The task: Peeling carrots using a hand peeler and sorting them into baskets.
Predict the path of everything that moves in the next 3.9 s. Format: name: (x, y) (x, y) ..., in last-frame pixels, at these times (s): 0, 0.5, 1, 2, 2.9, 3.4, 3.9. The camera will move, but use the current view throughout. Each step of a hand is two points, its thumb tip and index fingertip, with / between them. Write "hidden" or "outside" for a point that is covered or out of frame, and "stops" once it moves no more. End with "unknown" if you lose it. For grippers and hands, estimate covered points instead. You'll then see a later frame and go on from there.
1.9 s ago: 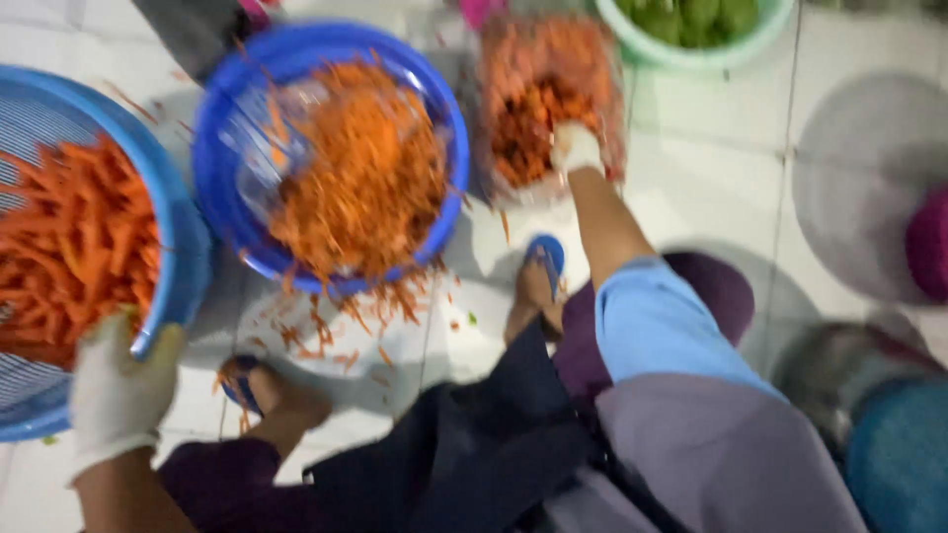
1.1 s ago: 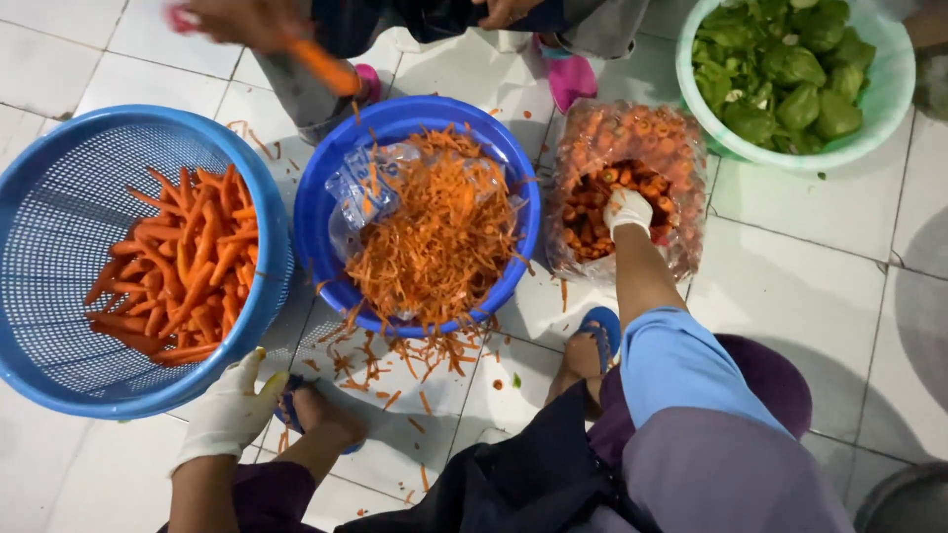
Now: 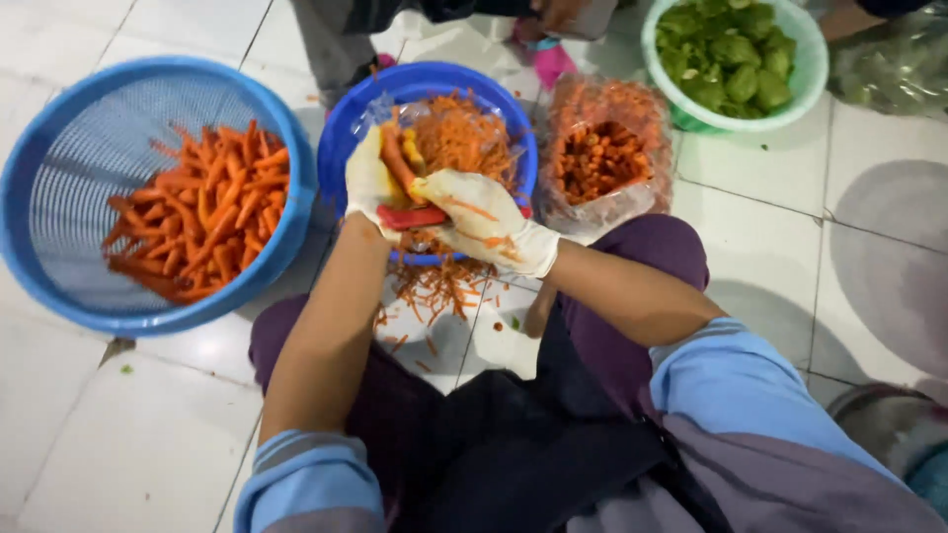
red hand peeler: (415, 218) (409, 126) (352, 153) (379, 200) (400, 156) (401, 118) (398, 116)
thick carrot: (397, 160) (332, 142) (348, 160) (375, 155) (373, 160) (384, 166) (371, 174)
left hand: (379, 103)/(414, 103) (297, 109)/(320, 90) (313, 122)/(336, 107) (349, 124)/(374, 119) (345, 121)/(377, 119) (355, 131)/(379, 116) (342, 129)/(378, 122)
right hand: (427, 223)/(420, 188) (431, 168)/(427, 146) (378, 170)/(380, 158) (400, 211)/(408, 198) (422, 175)/(422, 154) (418, 144)/(427, 138) (413, 135)/(425, 135)

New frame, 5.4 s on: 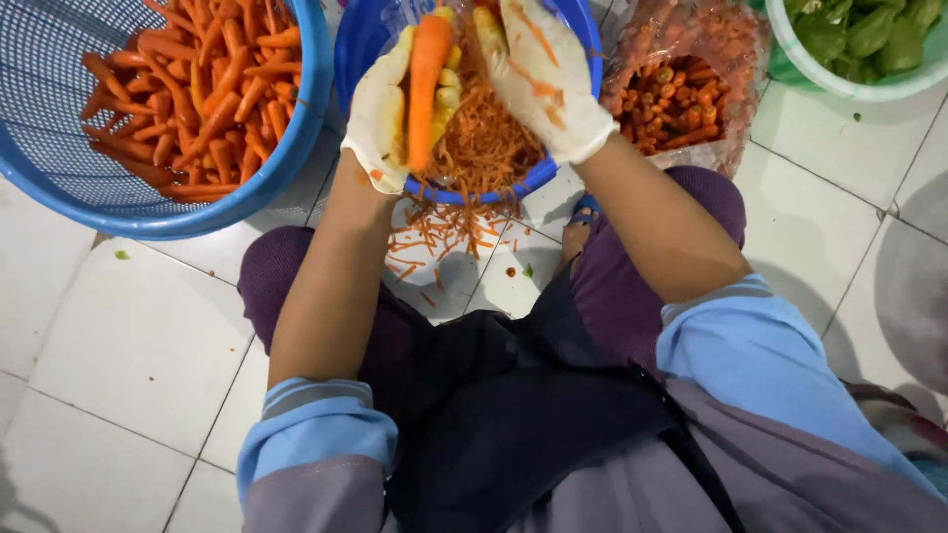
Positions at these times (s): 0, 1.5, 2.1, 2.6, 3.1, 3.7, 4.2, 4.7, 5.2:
red hand peeler: (486, 7) (449, 16) outside (475, 19) (461, 43) outside (481, 7) (500, 7) (507, 10)
thick carrot: (425, 89) (425, 86) (453, 56) (449, 67) (391, 68) (442, 91) (457, 60) (454, 56) (446, 61)
left hand: (404, 32)/(442, 24) (412, 33)/(449, 44) (459, 83)/(444, 33) (448, 91)/(445, 41) (399, 51)/(391, 29) (418, 85)/(437, 72) (456, 88)/(451, 49) (432, 81)/(436, 40) (439, 75)/(434, 43)
right hand: (481, 37)/(482, 8) (471, 45)/(477, 7) (505, 29)/(521, 30) (491, 58)/(506, 43) (447, 83)/(449, 58) (488, 73)/(492, 50) (521, 35)/outside (499, 49)/(512, 40) (500, 39)/(513, 41)

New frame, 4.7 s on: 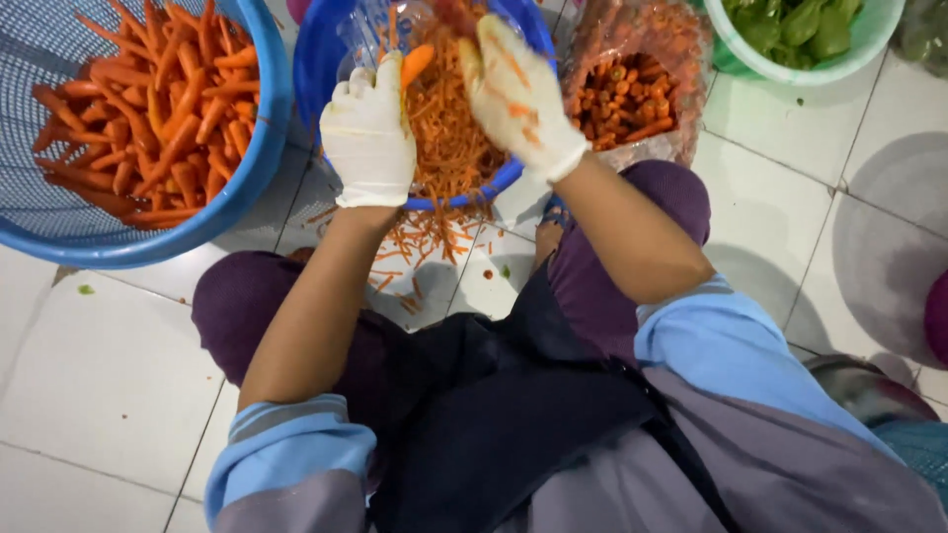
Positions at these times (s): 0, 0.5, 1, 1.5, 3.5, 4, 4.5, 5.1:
red hand peeler: (456, 16) (462, 19) (458, 12) (414, 63) hidden (715, 140) (706, 206) (658, 147)
thick carrot: (413, 67) (406, 73) (384, 61) (410, 74) hidden hidden hidden hidden
left hand: (394, 93)/(394, 52) (400, 86)/(392, 56) (397, 91)/(370, 53) (401, 109)/(399, 57) unknown
right hand: (459, 58)/(471, 48) (458, 48)/(471, 49) (461, 41)/(464, 17) (442, 77)/(437, 50) (541, 83)/(542, 61) (659, 111)/(660, 109) (677, 143)/(678, 149) (636, 76)/(631, 76)

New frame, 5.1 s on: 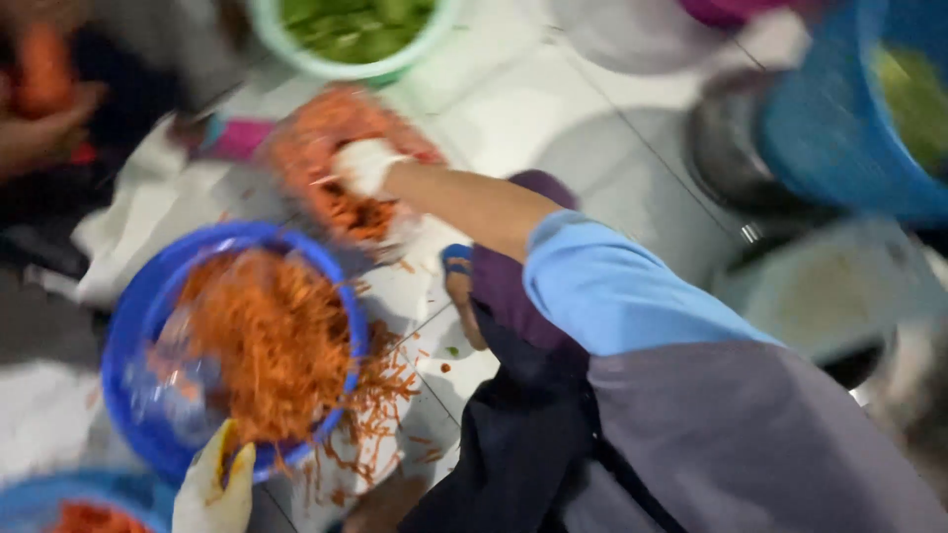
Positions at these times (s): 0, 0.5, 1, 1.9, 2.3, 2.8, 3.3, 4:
red hand peeler: (392, 219) (217, 272) (447, 211) (63, 379) (119, 420) (141, 500) (95, 432) (130, 494)
slender tapered carrot: hidden (266, 313) (112, 390) outside (109, 443) (117, 471) (144, 463) (107, 438)
left hand: (249, 463)/(227, 436) (281, 325)/(260, 293) (80, 384)/(83, 365) outside (15, 513)/(57, 504) (55, 483)/(59, 452) (80, 463)/(52, 447) (59, 446)/(66, 421)
right hand: (348, 184)/(346, 186) (241, 298)/(241, 295) (418, 176)/(409, 163) (94, 396)/(94, 371) (158, 421)/(133, 416) (186, 482)/(169, 472) (136, 432)/(132, 426) (165, 468)/(165, 463)

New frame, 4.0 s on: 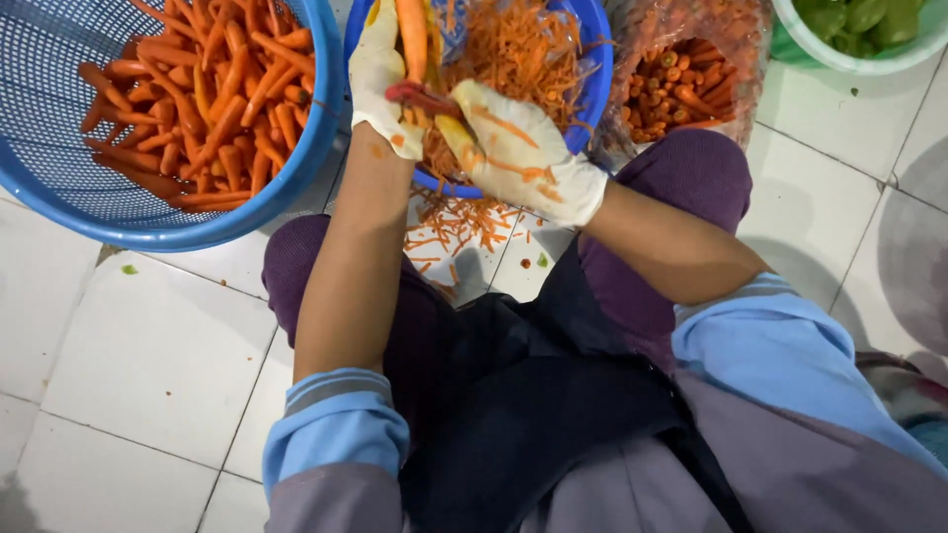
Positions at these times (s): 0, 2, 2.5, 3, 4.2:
red hand peeler: (424, 99) (440, 30) outside (452, 2) hidden
slender tapered carrot: (413, 38) (405, 78) (425, 68) (459, 53) (418, 75)
left hand: (392, 3)/outside (384, 32)/(404, 16) (404, 12)/(439, 6) (416, 26)/(441, 13) (396, 29)/(405, 9)
right hand: (456, 112)/(461, 108) (459, 62)/(465, 55) (483, 30)/(486, 18) (512, 22)/(490, 13) (492, 22)/(477, 14)

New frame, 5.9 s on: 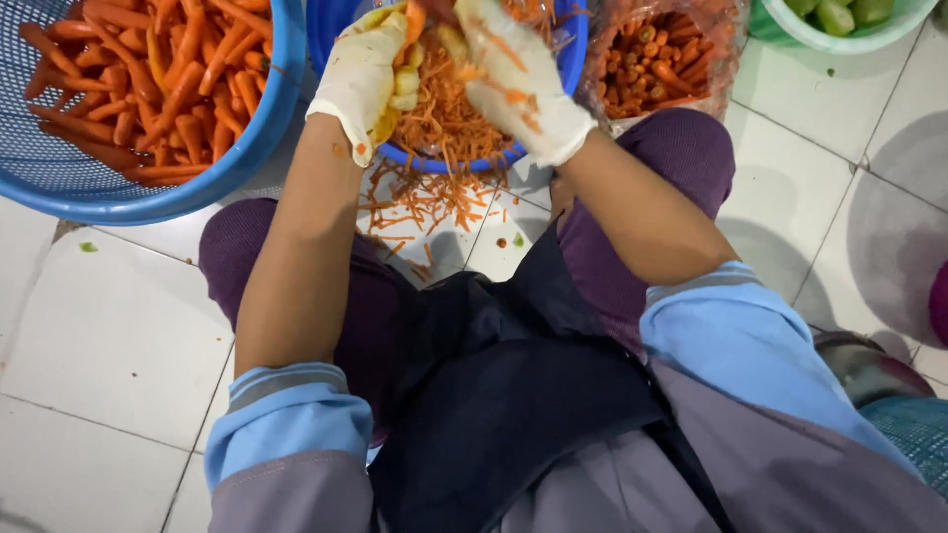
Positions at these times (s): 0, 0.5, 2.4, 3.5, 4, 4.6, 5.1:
red hand peeler: (441, 12) hidden hidden outside (446, 31) outside outside
slender tapered carrot: (412, 27) (412, 13) (437, 25) (439, 31) (442, 32) (434, 30) (412, 30)
left hand: (395, 14)/(409, 10) (390, 18)/(420, 18) (424, 38)/(433, 15) (405, 33)/(433, 30) (415, 43)/(433, 43) (412, 35)/(420, 21) (419, 58)/(425, 24)
right hand: (473, 37)/(465, 8) (478, 10)/outside (506, 12)/(504, 9) outside (499, 20)/(485, 19) (483, 15)/outside (493, 34)/outside

